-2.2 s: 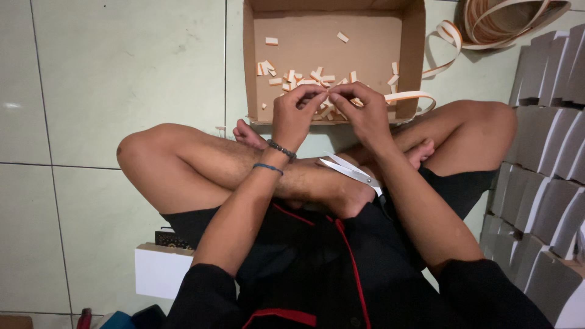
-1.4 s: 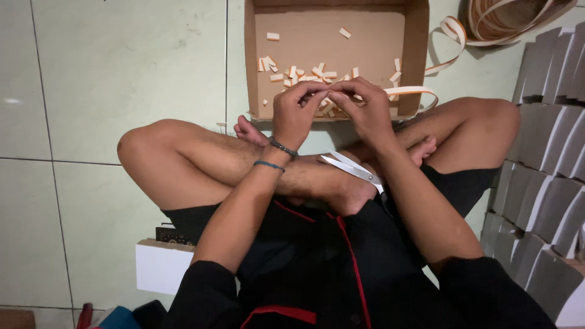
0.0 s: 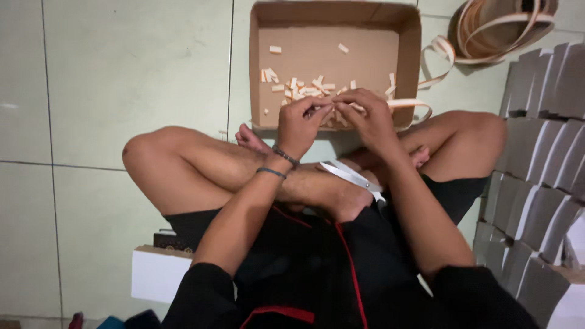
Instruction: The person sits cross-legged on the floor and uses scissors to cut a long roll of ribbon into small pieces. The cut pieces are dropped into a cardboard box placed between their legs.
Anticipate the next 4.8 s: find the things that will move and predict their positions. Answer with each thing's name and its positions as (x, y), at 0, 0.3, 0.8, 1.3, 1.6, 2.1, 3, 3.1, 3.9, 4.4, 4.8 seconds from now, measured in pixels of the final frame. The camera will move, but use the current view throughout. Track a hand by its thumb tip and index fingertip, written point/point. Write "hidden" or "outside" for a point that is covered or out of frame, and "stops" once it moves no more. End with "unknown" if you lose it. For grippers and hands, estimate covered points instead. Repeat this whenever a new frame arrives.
black-handled scissors: (368, 186) (368, 186) (371, 193) (320, 139) (322, 124) (326, 121) (327, 121) (326, 122) (342, 127) (358, 190) (360, 188)
long white and orange ribbon: (402, 102) (386, 99) (383, 84) (373, 72) (377, 76) (383, 84) (383, 82) (382, 82) (390, 78) (390, 78) (402, 77)
small white and orange ribbon piece: (329, 103) (329, 103) (322, 91) (308, 81) (312, 85) (322, 89) (323, 92) (322, 92) (326, 90) (322, 98) (315, 92)
left hand: (331, 107)/(331, 101) (326, 104)/(326, 98) (315, 91)/(316, 91) (303, 80)/(300, 77) (307, 82)/(304, 78) (319, 88)/(316, 84) (318, 90)/(316, 82) (318, 91)/(315, 85) (322, 99)/(323, 89) (317, 101)/(319, 100) (313, 97)/(308, 83)
right hand: (336, 104)/(334, 98) (376, 175)/(381, 152) (390, 222)/(383, 193) (321, 151)/(305, 156) (312, 140)/(308, 129) (316, 135)/(312, 126) (316, 136)/(314, 126) (315, 137)/(314, 129) (328, 148)/(325, 138) (380, 232)/(385, 198) (345, 98)/(344, 73)

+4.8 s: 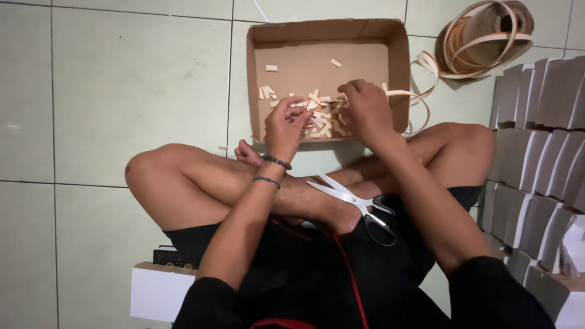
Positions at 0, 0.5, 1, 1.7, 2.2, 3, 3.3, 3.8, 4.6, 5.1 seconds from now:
long white and orange ribbon: (395, 92) (396, 107) (389, 104) (393, 111) (390, 110) (391, 110) (390, 108) (390, 108) (348, 114) (362, 105)
small white and orange ribbon piece: (312, 108) (315, 105) (319, 107) (325, 112) (326, 113) (328, 112) (326, 110) (328, 112) (326, 115) (322, 112)
left hand: (311, 113)/(305, 100) (317, 114)/(315, 101) (315, 111)/(315, 106) (324, 113)/(323, 108) (323, 115)/(324, 109) (325, 117)/(329, 112) (324, 117)/(325, 108) (325, 117)/(329, 114) (321, 117)/(323, 118) (317, 112)/(318, 116)
right hand: (341, 113)/(339, 90) (341, 101)/(337, 94) (333, 106)/(329, 103) (334, 116)/(328, 113) (330, 117)/(330, 113) (332, 113)/(330, 113) (335, 112)/(333, 112) (333, 114)/(333, 113) (354, 124)/(353, 110) (371, 241)/(381, 203)

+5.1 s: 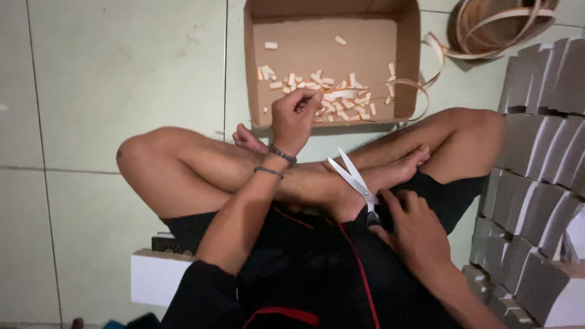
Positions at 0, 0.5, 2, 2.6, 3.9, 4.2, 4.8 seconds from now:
black-handled scissors: (367, 196) (389, 193) (323, 120) (324, 122) (325, 121) (328, 121) (358, 152)
long white and orange ribbon: (370, 88) (369, 84) (365, 75) (369, 78) (370, 76) (373, 78) (370, 75)
small white and orange ribbon piece: (326, 94) (319, 90) (313, 80) (316, 85) (319, 90) (322, 92) (314, 81)
left hand: (321, 94)/(322, 99) (312, 92)/(316, 97) (306, 80)/(309, 81) (308, 84)/(311, 85) (311, 88)/(315, 90) (315, 90)/(318, 91) (307, 83)/(310, 76)
right hand: (373, 229)/(384, 191) (390, 212)/(379, 204) (314, 136)/(308, 128) (315, 134)/(311, 125) (315, 137)/(313, 129) (320, 133)/(316, 128) (346, 171)/(356, 143)

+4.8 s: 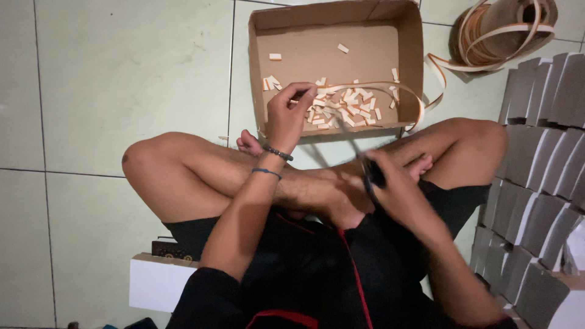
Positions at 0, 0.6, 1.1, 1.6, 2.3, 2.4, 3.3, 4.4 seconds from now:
black-handled scissors: (363, 160) (363, 205) stops
long white and orange ribbon: (375, 84) (381, 86) (412, 92) (405, 107) (404, 106) (406, 105) (409, 102) (356, 80)
small white and orange ribbon piece: (319, 90) (325, 100) (323, 100) (323, 96) (332, 92) (334, 91) (336, 93) hidden
left hand: (312, 91)/(315, 85) (315, 101)/(316, 95) (319, 104)/(320, 97) (315, 98)/(315, 91) (316, 98)/(314, 88) (318, 98)/(316, 89) (326, 101)/(327, 95) (126, 87)/(123, 79)
right hand: (350, 179)/(360, 151) (357, 145)/(360, 134) (350, 99)/(353, 90) (340, 93)/(339, 87) (333, 99)/(331, 97) (333, 99)/(331, 96) (333, 101)/(333, 97) (449, 85)/(445, 80)

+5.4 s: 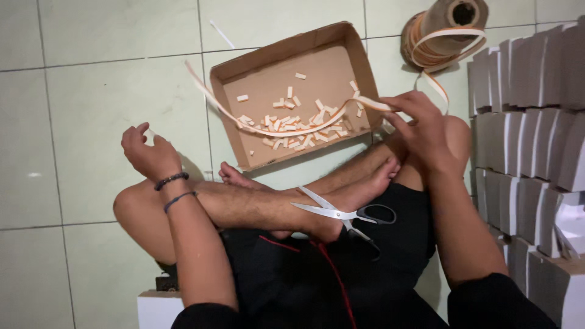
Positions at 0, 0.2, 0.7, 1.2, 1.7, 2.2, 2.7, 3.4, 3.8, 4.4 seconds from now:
black-handled scissors: (342, 215) (342, 215) (342, 215) (342, 215) (342, 215) (374, 209) (433, 187) (398, 131) (402, 131) (421, 140)
long white and orange ribbon: (315, 129) (321, 128) (459, 114) (540, 52) (540, 52) (540, 52) (446, 45) (433, 81) (416, 91) (409, 101)
left hand: (156, 140)/(146, 126) (191, 124)/(184, 108) (260, 73)/(261, 51) (333, 48)/(346, 38) (258, 78)/(264, 68) (376, 17)/(388, 5) (401, 55)/(395, 60) (382, 87)/(381, 86) (381, 102)/(382, 99) (373, 108)/(376, 106)
right hand: (383, 113)/(382, 96) (376, 116)/(372, 102) (564, 117)/(580, 99) (500, 94)/(501, 79) (394, 194)/(403, 181) (400, 237)/(402, 201) (429, 223)/(415, 190) (381, 147)/(375, 136) (377, 150)/(370, 141) (382, 168)/(374, 155)

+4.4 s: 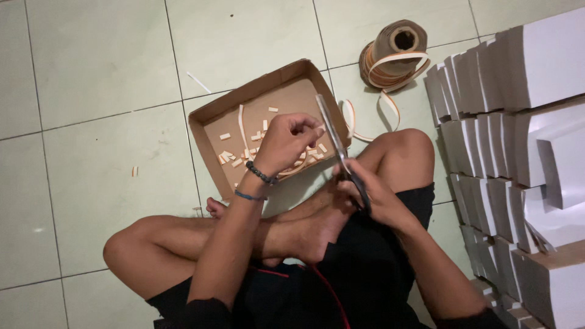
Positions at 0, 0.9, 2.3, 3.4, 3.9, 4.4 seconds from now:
black-handled scissors: (342, 159) (383, 223) stops
long white and orange ribbon: (350, 123) (353, 91) (275, 153) (120, 128) (121, 196) (191, 239)
left hand: (319, 133)/(323, 130) (127, 119)/(129, 111) (285, 138)/(279, 119) outside unknown
right hand: (338, 185)/(332, 174) (351, 79)/(352, 84) (299, 148)/(309, 174) (292, 140)/(289, 146) (302, 136)/(299, 140) (300, 173)/(303, 179)

